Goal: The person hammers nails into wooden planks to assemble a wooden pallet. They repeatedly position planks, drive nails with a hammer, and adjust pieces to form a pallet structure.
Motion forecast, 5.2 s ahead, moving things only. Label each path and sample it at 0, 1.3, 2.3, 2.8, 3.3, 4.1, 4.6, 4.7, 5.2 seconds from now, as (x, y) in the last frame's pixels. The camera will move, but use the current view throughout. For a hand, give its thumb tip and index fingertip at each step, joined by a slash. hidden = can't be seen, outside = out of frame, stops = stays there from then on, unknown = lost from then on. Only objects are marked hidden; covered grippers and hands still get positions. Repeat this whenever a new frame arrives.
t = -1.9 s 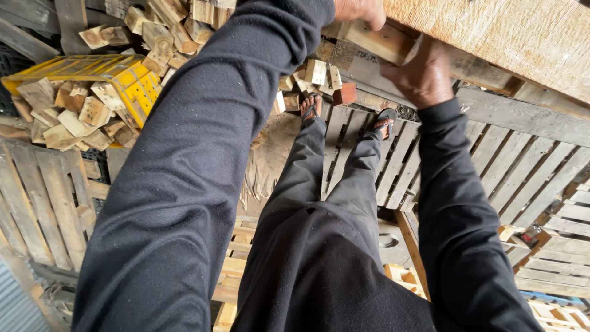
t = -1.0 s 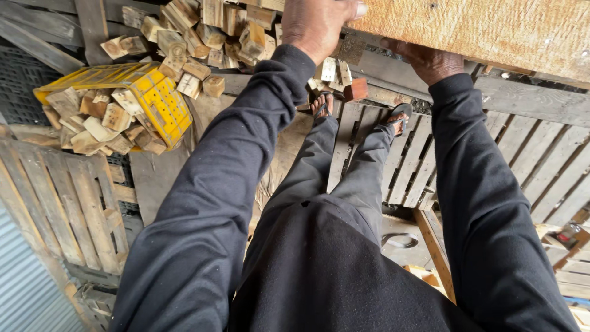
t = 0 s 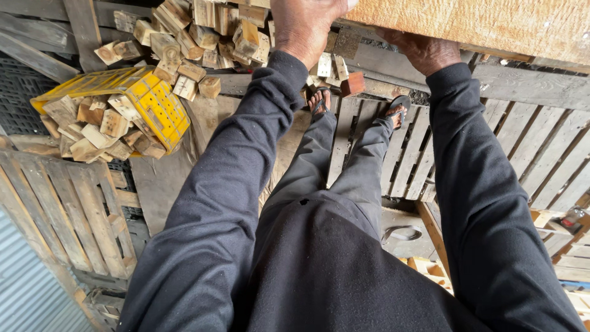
orange-brown plank with blocks: (466, 24) outside stops
black-handled claw hammer: hidden outside (515, 66) (475, 70) (464, 42) outside hidden outside hidden
left hand: (352, 0)/outside (364, 27)/(375, 8) outside outside outside outside outside outside outside
right hand: (371, 26)/(375, 1) outside (492, 133)/(482, 131) (468, 122)/(467, 121) (477, 98)/(465, 104) outside outside outside outside

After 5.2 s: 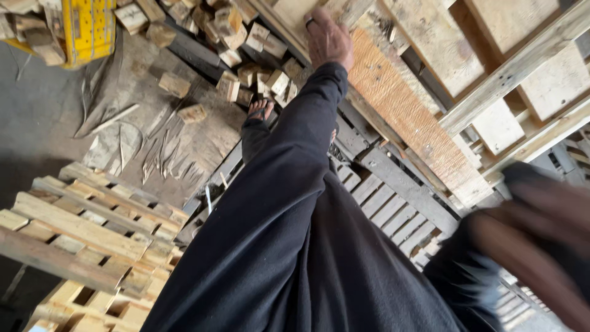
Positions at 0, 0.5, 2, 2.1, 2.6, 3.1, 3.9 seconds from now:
black-handled claw hammer: (553, 217) (562, 220) (376, 143) (381, 142) (392, 106) (444, 90) (444, 140)
left hand: (334, 18)/(326, 15) (324, 11)/(331, 11) (356, 38)/(359, 33) (358, 40)/(360, 35) (356, 35)/(358, 26) (315, 24)/(309, 19) (315, 32)/(313, 29)
right hand: (493, 201)/(478, 182) (484, 194)/(470, 152) (363, 163)/(359, 164) (367, 165)/(363, 167) (381, 143)/(378, 146) (429, 148)/(413, 149) (439, 141)/(429, 131)

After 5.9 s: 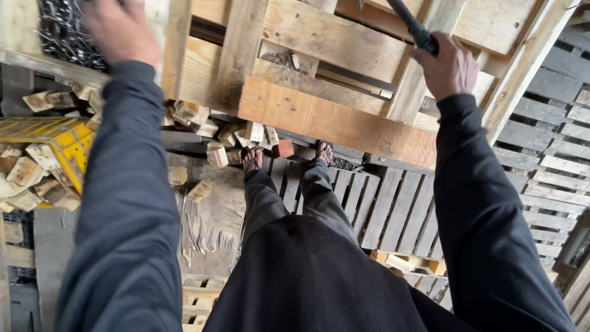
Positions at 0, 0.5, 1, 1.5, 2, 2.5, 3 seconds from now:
orange-brown plank with blocks: (343, 126) (352, 123) (347, 138) (229, 247) (160, 319) outside outside
left hand: outside (350, 93)/(333, 92) (357, 117)/(337, 84) (247, 225)/(235, 214) (159, 297)/(146, 299) (170, 314)/(185, 283) (198, 316)/(206, 304)
right hand: (411, 51)/(430, 38) (418, 123)/(421, 119) (415, 123)/(426, 121) (292, 193)/(298, 182) (184, 258)/(179, 250) (163, 320)/(153, 317) (168, 307)/(161, 311)

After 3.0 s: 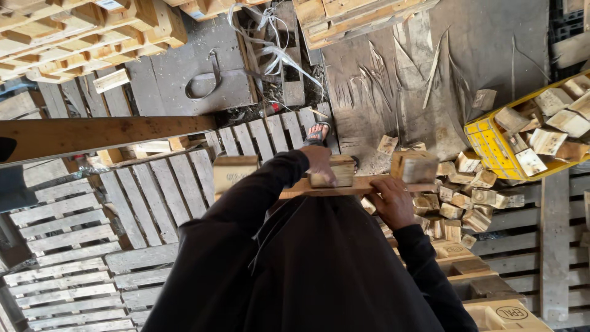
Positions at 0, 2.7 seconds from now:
orange-brown plank with blocks: (327, 183) outside
left hand: (333, 186)/(325, 161) outside
right hand: (366, 194)/(372, 185) outside

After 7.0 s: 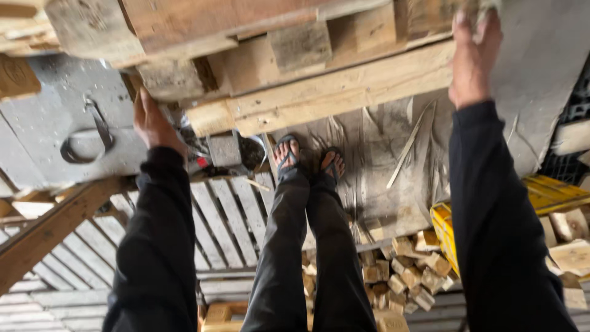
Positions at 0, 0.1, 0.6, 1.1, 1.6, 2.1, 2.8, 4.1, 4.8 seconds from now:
tan plank with weathered blocks: (309, 51) (305, 50) (328, 86) outside outside outside outside hidden hidden
left hand: (135, 79)/(146, 72) (138, 80)/(161, 78) (98, 142)/(116, 119) (39, 12)/(42, 3) outside (343, 292)/(339, 264) outside (276, 306)/(285, 303) (292, 303)/(309, 285)
right hand: (463, 10)/(478, 3) (452, 5)/outside (502, 74)/(512, 63) unknown

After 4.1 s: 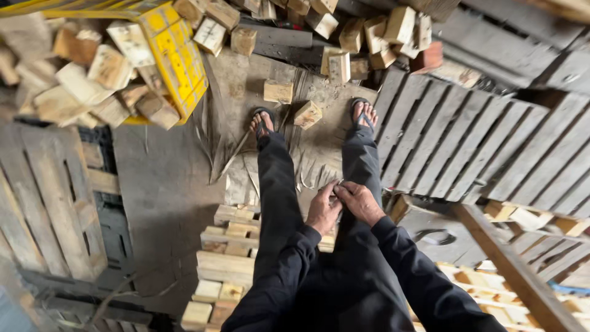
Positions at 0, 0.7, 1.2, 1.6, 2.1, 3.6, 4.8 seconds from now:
bunch of pale wooden blocks: (406, 32) (406, 32) (402, 36) (399, 53) outside outside outside
left hand: (340, 198)/(338, 177) (378, 48)/(351, 26) (405, 29)/(384, 18) (379, 66)/(368, 46) (553, 140)/(523, 67) outside outside
right hand: (336, 184)/(335, 184) (405, 58)/(401, 62) (404, 43)/(403, 43) (402, 80)/(410, 67) (574, 135)/(575, 92) outside outside

